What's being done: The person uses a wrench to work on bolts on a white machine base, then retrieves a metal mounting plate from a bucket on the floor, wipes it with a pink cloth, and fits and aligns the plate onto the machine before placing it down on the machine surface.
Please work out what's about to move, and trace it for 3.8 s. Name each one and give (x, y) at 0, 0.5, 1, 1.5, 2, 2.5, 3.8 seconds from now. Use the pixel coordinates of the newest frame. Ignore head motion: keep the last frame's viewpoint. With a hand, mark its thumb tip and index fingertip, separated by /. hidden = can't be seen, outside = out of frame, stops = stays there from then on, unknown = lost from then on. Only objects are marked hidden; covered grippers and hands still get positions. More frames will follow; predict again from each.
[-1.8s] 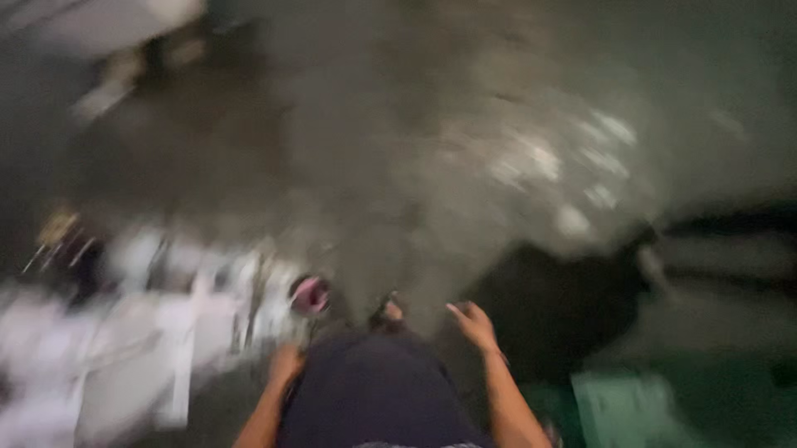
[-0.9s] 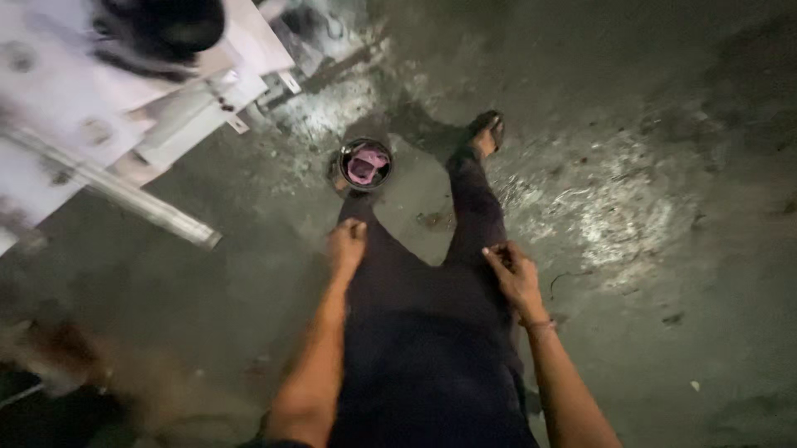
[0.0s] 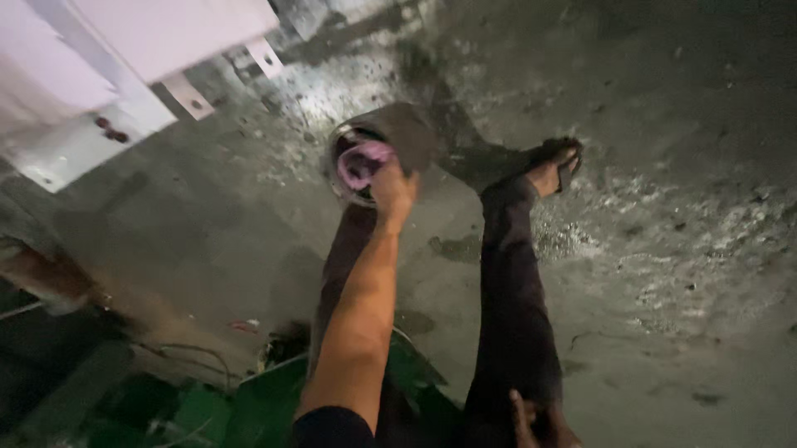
round dark metal bucket: (377, 152) (561, 24) (576, 54) (594, 67) stops
pink plastic bag of small parts: (362, 164) (565, 20) (562, 57) (609, 72) (543, 50) (565, 31) (583, 55)
left hand: (420, 166)/(398, 153) (555, 88)/(557, 78) (535, 108)/(540, 97) (593, 70)/(620, 45) (480, 54)/(488, 50) (522, 8)/(522, 8) (541, 93)/(543, 89)
right hand: (520, 400)/(540, 389) (492, 389)/(506, 402) (479, 395)/(492, 410) (465, 416)/(484, 433) (468, 405)/(487, 421) (522, 156)/(534, 160) (522, 104)/(565, 87)

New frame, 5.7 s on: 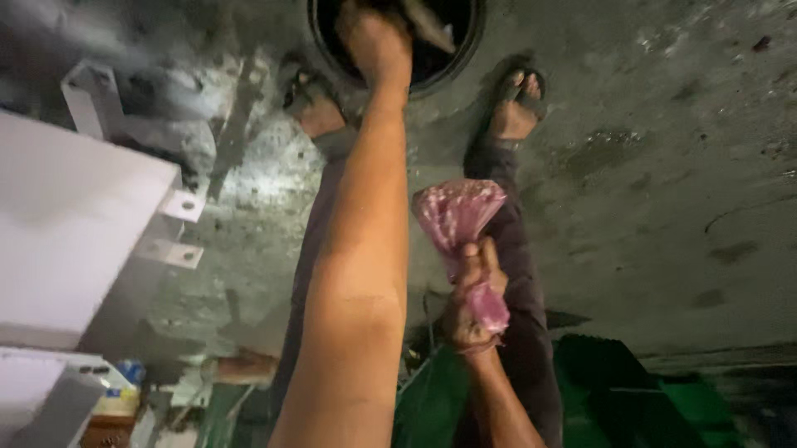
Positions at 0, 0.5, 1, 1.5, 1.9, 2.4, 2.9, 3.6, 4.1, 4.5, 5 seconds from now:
pink plastic bag of small parts: (461, 224) (468, 208) (466, 192) (467, 187) (467, 194) (464, 194) (472, 194) (467, 195) (469, 193) (469, 191) (453, 191)
slotted metal mounting plate: hidden (361, 33) (369, 60) (383, 102) (367, 52) hidden hidden hidden hidden hidden (378, 172)
second slotted metal plate: hidden (331, 25) (330, 53) (361, 11) (361, 11) hidden hidden hidden hidden hidden hidden
right hand: (472, 242)/(469, 259) (467, 226)/(459, 246) (472, 216)/(468, 237) (472, 210)/(467, 227) (473, 211)/(468, 226) (470, 220)/(463, 236) (468, 219)/(462, 240) (462, 223)/(457, 236) (464, 223)/(453, 211) (461, 226)/(454, 214) (448, 220)/(450, 233)

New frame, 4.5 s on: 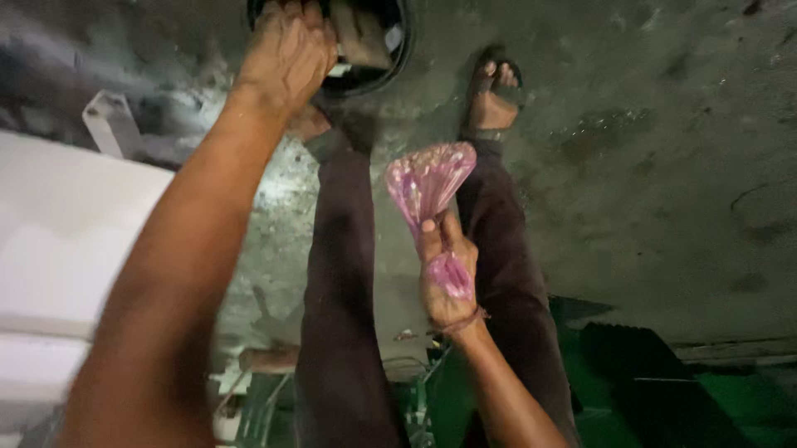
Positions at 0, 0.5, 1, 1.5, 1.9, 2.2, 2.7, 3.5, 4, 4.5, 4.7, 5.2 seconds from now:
pink plastic bag of small parts: (430, 187) (419, 186) (409, 183) (446, 176) (400, 170) (368, 133) (335, 55) (297, 58) stops
slotted metal mounting plate: hidden (346, 173) (375, 159) (399, 147) (357, 197) (338, 268) (417, 288) (391, 277) hidden hidden hidden hidden
left hand: (309, 52)/(309, 42) (339, 139)/(330, 137) (324, 86)/(328, 73) (400, 100)/(398, 45) (343, 163)/(336, 148) (310, 236)/(314, 225) (401, 256)/(407, 245) (371, 277)/(382, 265) unknown
right hand: (428, 220)/(427, 209) (420, 215)/(426, 227) (416, 214)/(422, 223) (447, 202)/(448, 215) (427, 209)/(436, 204) (396, 169)/(404, 163) (356, 87)/(339, 60) (428, 126)/(444, 107) unknown

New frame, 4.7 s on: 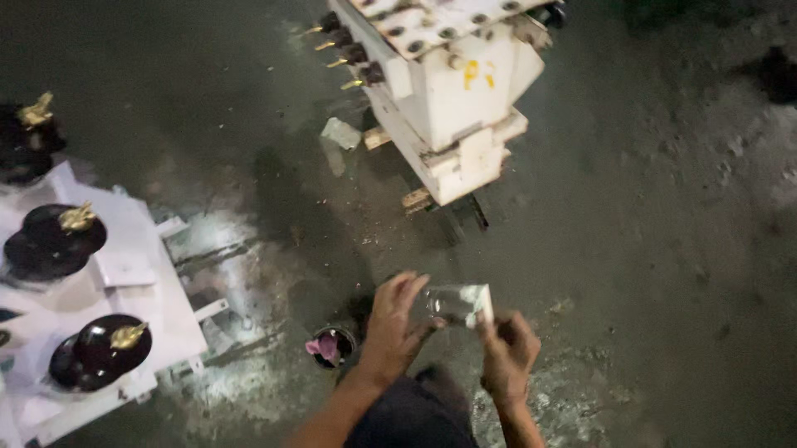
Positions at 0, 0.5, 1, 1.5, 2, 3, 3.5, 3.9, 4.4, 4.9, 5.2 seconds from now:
slotted metal mounting plate: (455, 306) (438, 147) (396, 70) outside (363, 6) (356, 40) (366, 29) (375, 19) (387, 5) (380, 19) outside
left hand: (439, 325)/(423, 284) (437, 169)/(436, 155) (393, 85)/(395, 83) outside (338, 1)/outside (353, 56)/(348, 51) unknown
right hand: (479, 320)/(483, 324) (447, 148)/(446, 138) (399, 72)/(400, 69) outside (337, 28)/(355, 28) outside unknown

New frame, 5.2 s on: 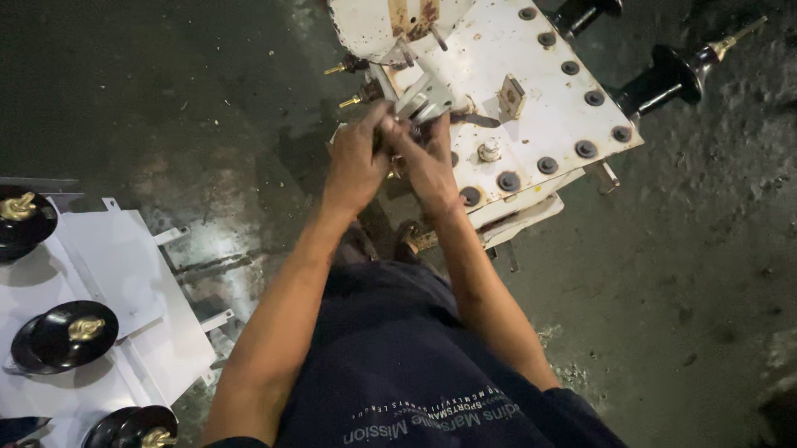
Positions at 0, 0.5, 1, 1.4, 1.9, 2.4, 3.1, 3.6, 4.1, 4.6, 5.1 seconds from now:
slotted metal mounting plate: (421, 100) (400, 91) (384, 95) (408, 91) (414, 87) (414, 78) (449, 172) (410, 126) (406, 93) (384, 87) (394, 76)
left hand: (388, 134)/(390, 101) (378, 120)/(375, 97) (365, 123)/(358, 104) (381, 112)/(378, 115) (390, 120)/(386, 118) (386, 128)/(393, 112) (419, 190)/(414, 134) (417, 151)/(406, 141) (405, 105)/(386, 110) (386, 107)/(361, 117) (395, 105)/(381, 101)
right hand: (402, 118)/(411, 101) (388, 98)/(395, 99) (379, 99)/(384, 95) (375, 102)/(404, 105) (369, 112)/(403, 116) (387, 120)/(400, 93) (461, 192)/(473, 167) (395, 163)/(428, 128) (378, 123)/(417, 97) (369, 125)/(400, 95) (388, 118)/(396, 88)

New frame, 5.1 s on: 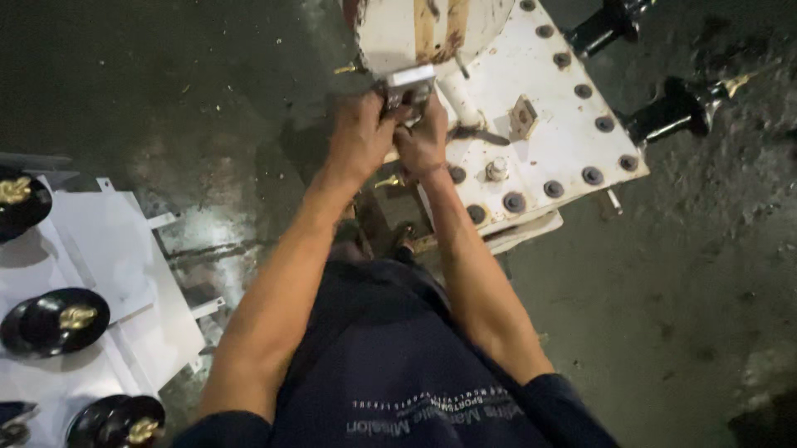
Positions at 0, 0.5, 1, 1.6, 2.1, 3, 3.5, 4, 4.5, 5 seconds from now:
slotted metal mounting plate: (408, 88) (425, 146) (425, 93) (428, 106) (417, 110) (414, 122) (395, 56) (408, 54) stops
left hand: (409, 116)/(396, 110) (428, 156)/(404, 148) (420, 109)/(403, 95) (421, 127)/(404, 115) (409, 128)/(391, 117) (399, 141)/(399, 117) (376, 45)/(370, 17) (394, 28)/outside (402, 28)/(405, 2) (402, 33)/(406, 9)
right hand: (400, 124)/(409, 98) (449, 161)/(452, 141) (461, 91)/(437, 74) (456, 108)/(430, 100) (444, 125)/(438, 112) (430, 128)/(436, 111) (417, 92)/(404, 101) (418, 98)/(408, 92) (411, 97)/(405, 88) (410, 96)/(401, 91)

